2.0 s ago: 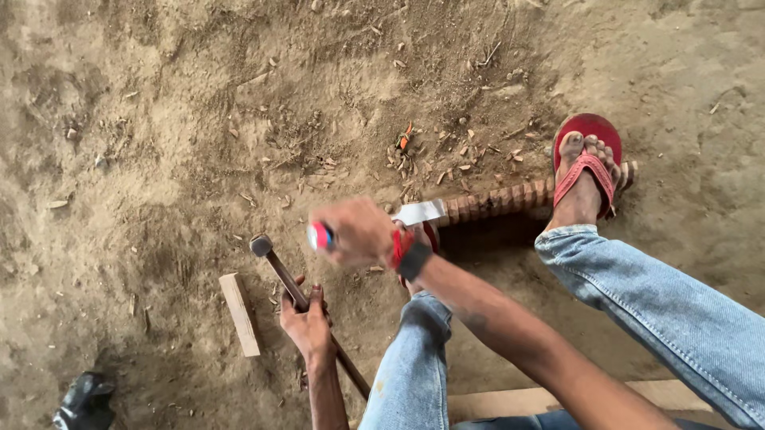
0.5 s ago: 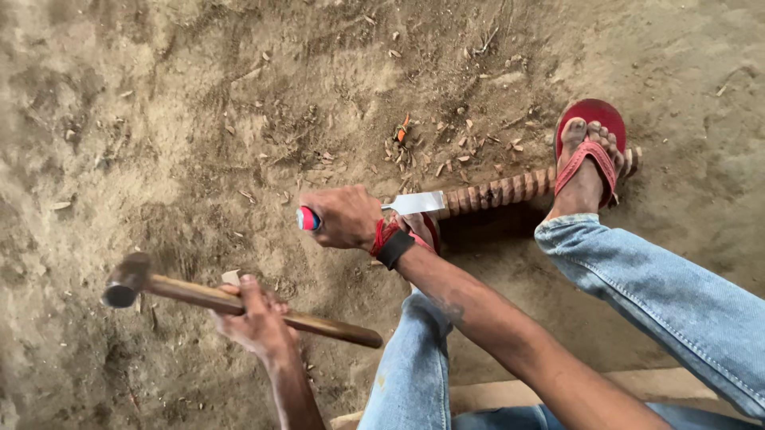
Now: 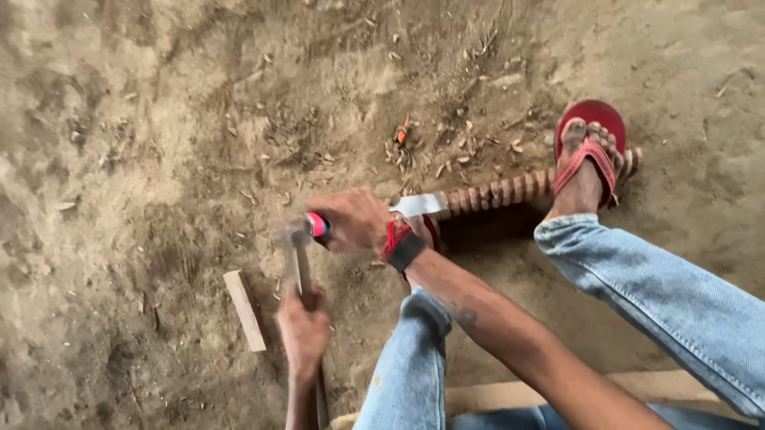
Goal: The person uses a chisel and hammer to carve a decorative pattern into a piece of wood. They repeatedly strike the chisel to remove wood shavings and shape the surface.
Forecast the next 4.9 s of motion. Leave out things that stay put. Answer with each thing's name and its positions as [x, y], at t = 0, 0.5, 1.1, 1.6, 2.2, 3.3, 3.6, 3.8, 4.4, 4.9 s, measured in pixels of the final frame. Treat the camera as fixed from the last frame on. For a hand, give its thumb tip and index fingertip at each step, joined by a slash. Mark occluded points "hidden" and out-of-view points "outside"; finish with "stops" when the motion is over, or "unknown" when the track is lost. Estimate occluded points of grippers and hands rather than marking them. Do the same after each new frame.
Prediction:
hammer with wooden handle: [305, 287] [299, 283] [225, 316] [284, 293] [293, 282] [279, 294] [282, 290] [283, 288] [287, 290] [249, 259]
chisel with red and blue handle: [371, 215] [377, 219] [392, 212] [404, 208] [430, 194] [352, 192] [352, 188] [351, 186] [352, 169] [344, 183]
left hand: [310, 290]/[303, 291] [313, 292]/[299, 295] [279, 298]/[274, 309] [314, 290]/[309, 292] [314, 286]/[303, 296] [302, 288]/[295, 291] [306, 285]/[299, 286] [308, 282]/[299, 285] [311, 285]/[304, 287] [276, 246]/[274, 247]
right hand: [325, 233]/[301, 211] [332, 235]/[315, 222] [350, 226]/[356, 218] [364, 228]/[370, 219] [381, 203]/[395, 194] [299, 203]/[298, 194] [297, 200]/[296, 190] [304, 200]/[300, 188] [291, 171]/[297, 167] [291, 190]/[291, 181]

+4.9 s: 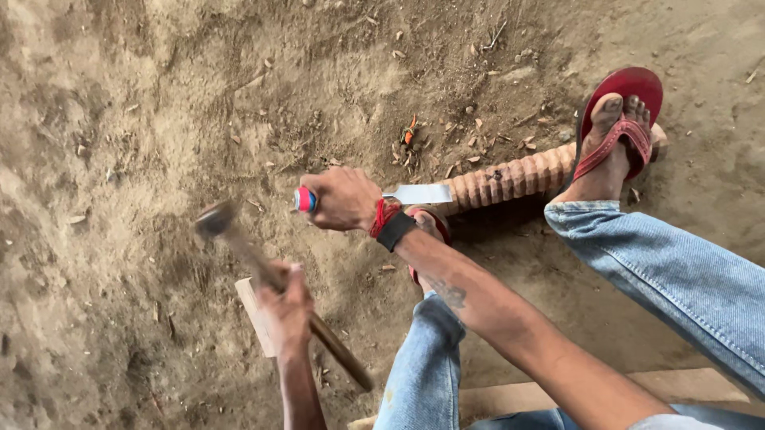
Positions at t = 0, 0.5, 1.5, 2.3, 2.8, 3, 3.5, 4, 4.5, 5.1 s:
hammer with wooden handle: [275, 282] [301, 275] [225, 260] [291, 210] [276, 266] [273, 271] [275, 275] [264, 238] [267, 237] [254, 217]
chisel with red and blue handle: [367, 197] [372, 194] [403, 185] [410, 185] [363, 141] [351, 158] [350, 174] [342, 184] [341, 185] [346, 179]
left hand: [301, 266]/[299, 268] [314, 278]/[307, 273] [279, 254]/[267, 256] [308, 232]/[296, 241] [295, 265]/[285, 267] [293, 270]/[282, 273] [293, 270]/[285, 274] [281, 236]/[276, 234] [283, 235]/[277, 235] [275, 230]/[269, 213]
right hand: [314, 208]/[313, 199] [323, 207]/[315, 200] [354, 194]/[361, 184] [360, 194]/[362, 179] [298, 122]/[310, 108] [289, 149]/[300, 138] [295, 176]/[308, 168] [298, 188]/[304, 183] [295, 189]/[295, 179] [297, 180]/[306, 172]

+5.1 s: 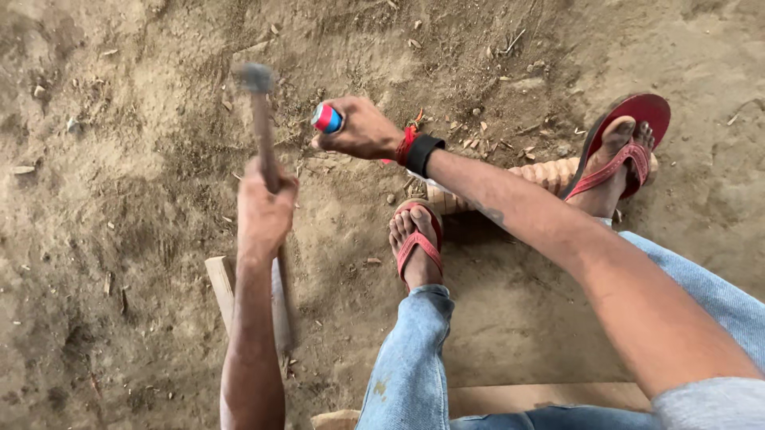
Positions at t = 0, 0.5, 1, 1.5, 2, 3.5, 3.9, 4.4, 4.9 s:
hammer with wooden handle: [269, 173] [272, 137] [252, 143] [313, 141] [319, 152] [267, 251] [260, 260] [250, 264] [244, 254]
chisel with red and blue handle: [373, 147] [386, 140] [396, 135] [411, 131] [458, 104] [369, 175] [367, 188] [369, 189] [374, 186]
left hand: [291, 191]/[286, 171] [288, 166]/[278, 162] [279, 156]/[269, 145] [303, 140]/[299, 129] [325, 170]/[313, 161] [286, 237]/[275, 232] [277, 246]/[267, 240] [277, 251]/[270, 256] [284, 244]/[276, 245]
right hand: [320, 139]/[330, 133] [331, 129]/[336, 118] [337, 121]/[345, 113] [359, 109]/[368, 94] [422, 64]/[430, 74] [310, 177]/[321, 168] [313, 199]/[308, 183] [315, 195]/[313, 187] [318, 193]/[315, 182]

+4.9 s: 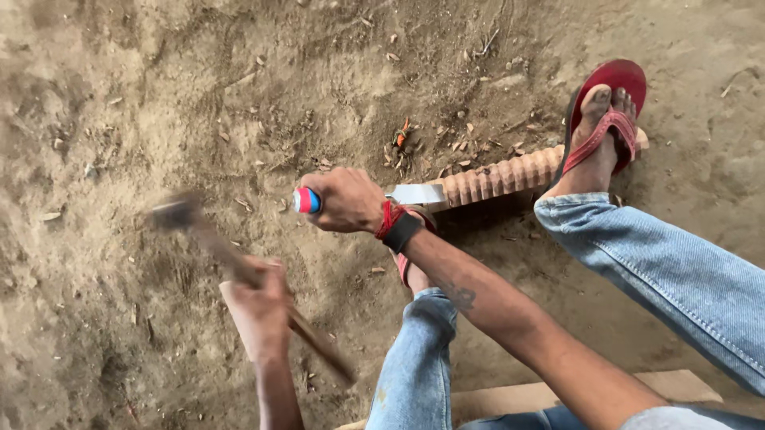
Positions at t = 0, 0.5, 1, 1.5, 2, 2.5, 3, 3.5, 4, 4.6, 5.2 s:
hammer with wooden handle: [245, 275] [292, 253] [268, 239] [260, 260] [275, 262] [275, 264] [245, 243] [275, 218] [288, 206] [253, 175] [300, 184]
chisel with red and blue handle: [363, 197] [372, 193] [382, 184] [409, 127] [364, 146] [353, 184] [348, 178] [356, 168] [361, 164] [378, 149] [383, 155]
left hand: [283, 262]/[275, 264] [302, 260]/[295, 257] [289, 249]/[278, 252] [289, 249]/[281, 251] [299, 255]/[289, 256] [299, 257]/[289, 256] [272, 234]/[266, 231] [294, 223]/[286, 218] [297, 212]/[290, 207] [283, 176]/[271, 170] [302, 205]/[293, 196]
right hand: [310, 210]/[306, 199] [320, 204]/[322, 194] [332, 193]/[337, 182] [359, 113]/[369, 102] [302, 143]/[321, 129] [304, 212]/[313, 195] [308, 187]/[303, 177] [312, 168]/[305, 156] [320, 164]/[315, 152] [337, 139]/[342, 130] [341, 148]/[338, 134]

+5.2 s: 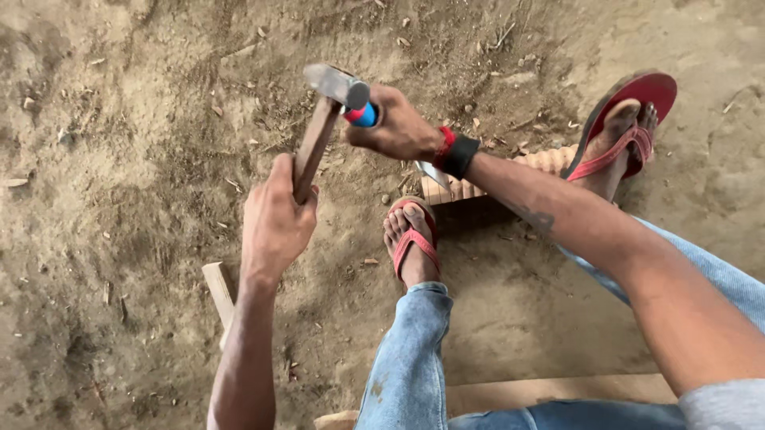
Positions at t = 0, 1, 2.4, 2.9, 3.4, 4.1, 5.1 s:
hammer with wooden handle: [305, 167] [295, 216] [283, 259] [288, 260] [280, 266] [296, 268] [276, 281]
chisel with red and blue handle: [396, 143] [413, 148] [359, 190] [360, 188] [357, 210] [359, 204] [383, 209]
left hand: [306, 190]/[296, 180] [316, 223]/[304, 217] [307, 252]/[294, 247] [312, 253]/[298, 247] [300, 259]/[290, 255] [299, 274]/[290, 275] [296, 279]/[283, 287]
right hand: [352, 131]/[349, 117] [356, 157]/[368, 142] [306, 210]/[313, 188] [307, 208]/[312, 185] [314, 238]/[310, 219] [317, 229]/[309, 209] [338, 241]/[342, 224]

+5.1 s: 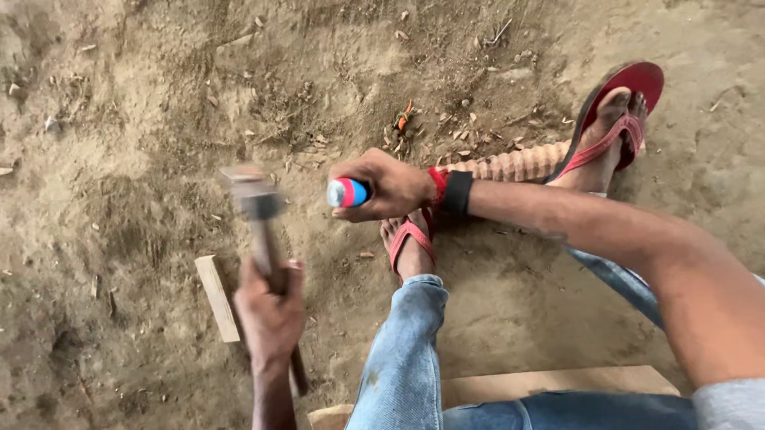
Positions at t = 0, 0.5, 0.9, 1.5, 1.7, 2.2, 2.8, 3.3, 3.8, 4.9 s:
hammer with wooden handle: [273, 265] [307, 260] [328, 252] [310, 253] [306, 254] [272, 270] [291, 231] [273, 241] [305, 201] [287, 218]
chisel with red and blue handle: [382, 191] [425, 193] [473, 146] [390, 135] [388, 136] [372, 159] [353, 175] [367, 172] [395, 162] [494, 101]
left hand: [292, 264]/[280, 271] [322, 271]/[308, 274] [336, 275]/[319, 257] [320, 266]/[307, 275] [320, 265]/[306, 274] [296, 261]/[284, 260] [306, 246]/[293, 240] [296, 233]/[286, 233] [308, 228]/[298, 226] [303, 238]/[290, 241]
right hand: [337, 223]/[341, 205] [387, 220]/[399, 201] [443, 150]/[439, 134] [335, 136]/[354, 122] [332, 138]/[352, 126] [315, 176]/[326, 163] [304, 196]/[304, 177] [318, 192]/[323, 171] [344, 185]/[343, 160] [458, 128]/[472, 101]

